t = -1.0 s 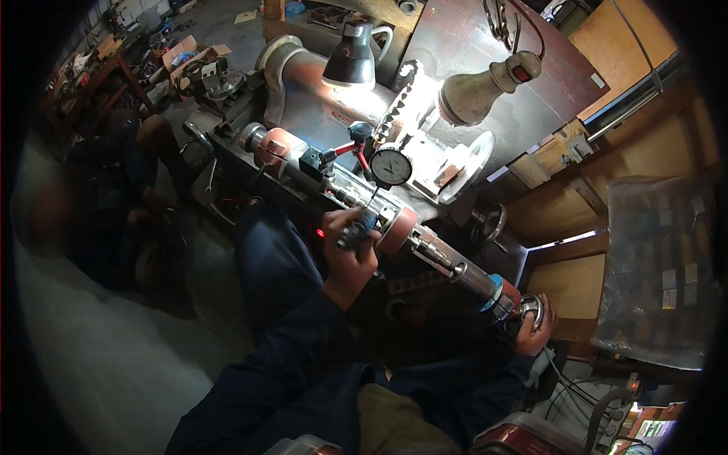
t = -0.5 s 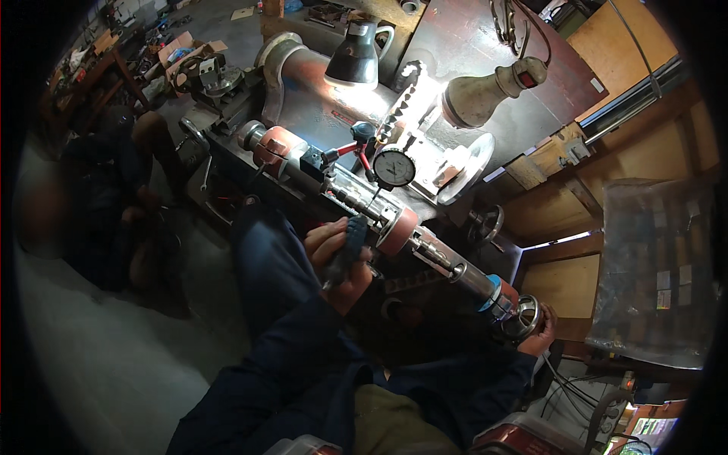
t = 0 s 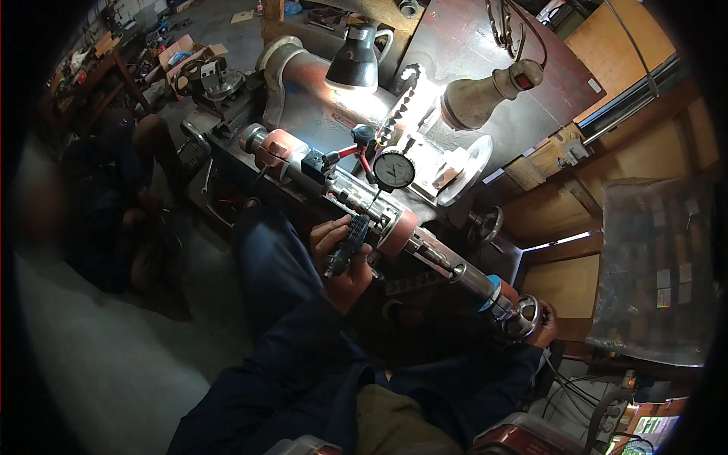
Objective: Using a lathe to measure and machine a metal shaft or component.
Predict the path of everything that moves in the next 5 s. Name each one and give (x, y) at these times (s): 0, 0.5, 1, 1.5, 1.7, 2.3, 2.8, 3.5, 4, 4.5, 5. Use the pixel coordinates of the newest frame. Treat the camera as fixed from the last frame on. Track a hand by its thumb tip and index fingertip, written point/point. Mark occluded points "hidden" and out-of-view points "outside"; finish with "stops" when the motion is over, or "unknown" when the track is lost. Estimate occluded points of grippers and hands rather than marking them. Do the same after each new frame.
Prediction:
right hand: (539, 308)/(540, 303) (517, 315)/(517, 309) (524, 339)/(526, 333) (544, 308)/(541, 305) (532, 304)/(526, 301) (522, 335)/(520, 332) (528, 334)/(523, 329) (518, 336)/(516, 330) (534, 334)/(532, 326) (536, 302)/(533, 299) (515, 323)/(514, 321)

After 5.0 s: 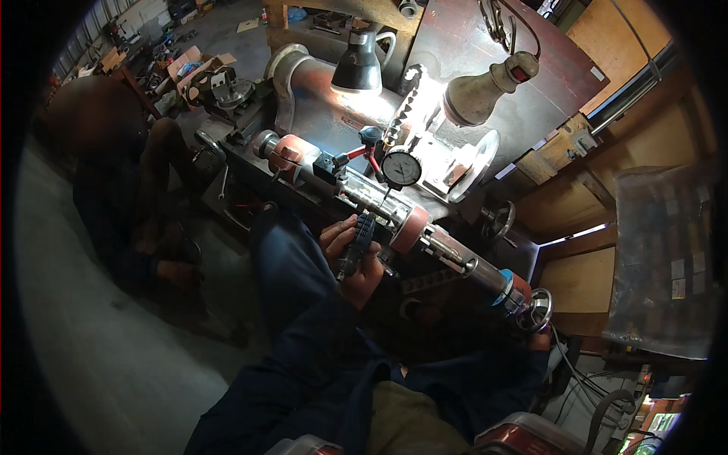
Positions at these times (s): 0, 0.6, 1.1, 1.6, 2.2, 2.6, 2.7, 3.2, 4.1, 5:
blue-black handheld die grinder: (357, 243) (364, 250) (463, 330) (466, 330) (470, 336) (444, 371) (443, 367) (433, 356) (443, 345) (477, 346)
chrome handwheel with crank handle: (535, 311) (535, 309) (533, 302) (534, 302) (529, 301) (523, 294) (522, 292) (527, 302) (529, 303) (538, 308)
left hand: (377, 241)/(353, 231) (385, 248)/(362, 236) (457, 342)/(474, 318) (456, 340)/(468, 321) (462, 344)/(473, 328) (443, 379)/(443, 365) (440, 377)/(438, 365) (431, 366)/(433, 359) (435, 356)/(443, 346) (463, 352)/(472, 336)
right hand: (531, 319)/(530, 316) (560, 313)/(554, 311) (534, 303)/(534, 299) (546, 319)/(544, 315) (530, 327)/(530, 323) (539, 290)/(536, 289) (527, 296)/(526, 294) (551, 299)/(548, 298) (541, 319)/(540, 315) (504, 350)/(510, 336)

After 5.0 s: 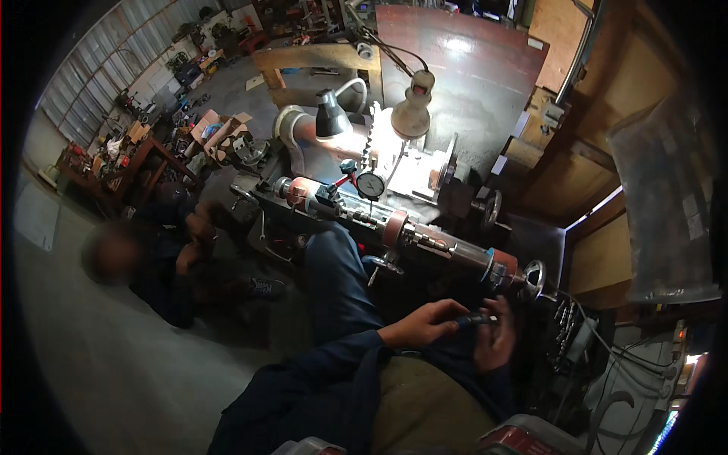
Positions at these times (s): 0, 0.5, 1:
blue-black handheld die grinder: (471, 320) (500, 356) (477, 337)
left hand: (457, 325)/(467, 312) (341, 245)/(332, 228) (328, 181)/(318, 179)
right hand: (494, 319)/(502, 307) (493, 348)/(499, 340) (471, 339)/(481, 329)

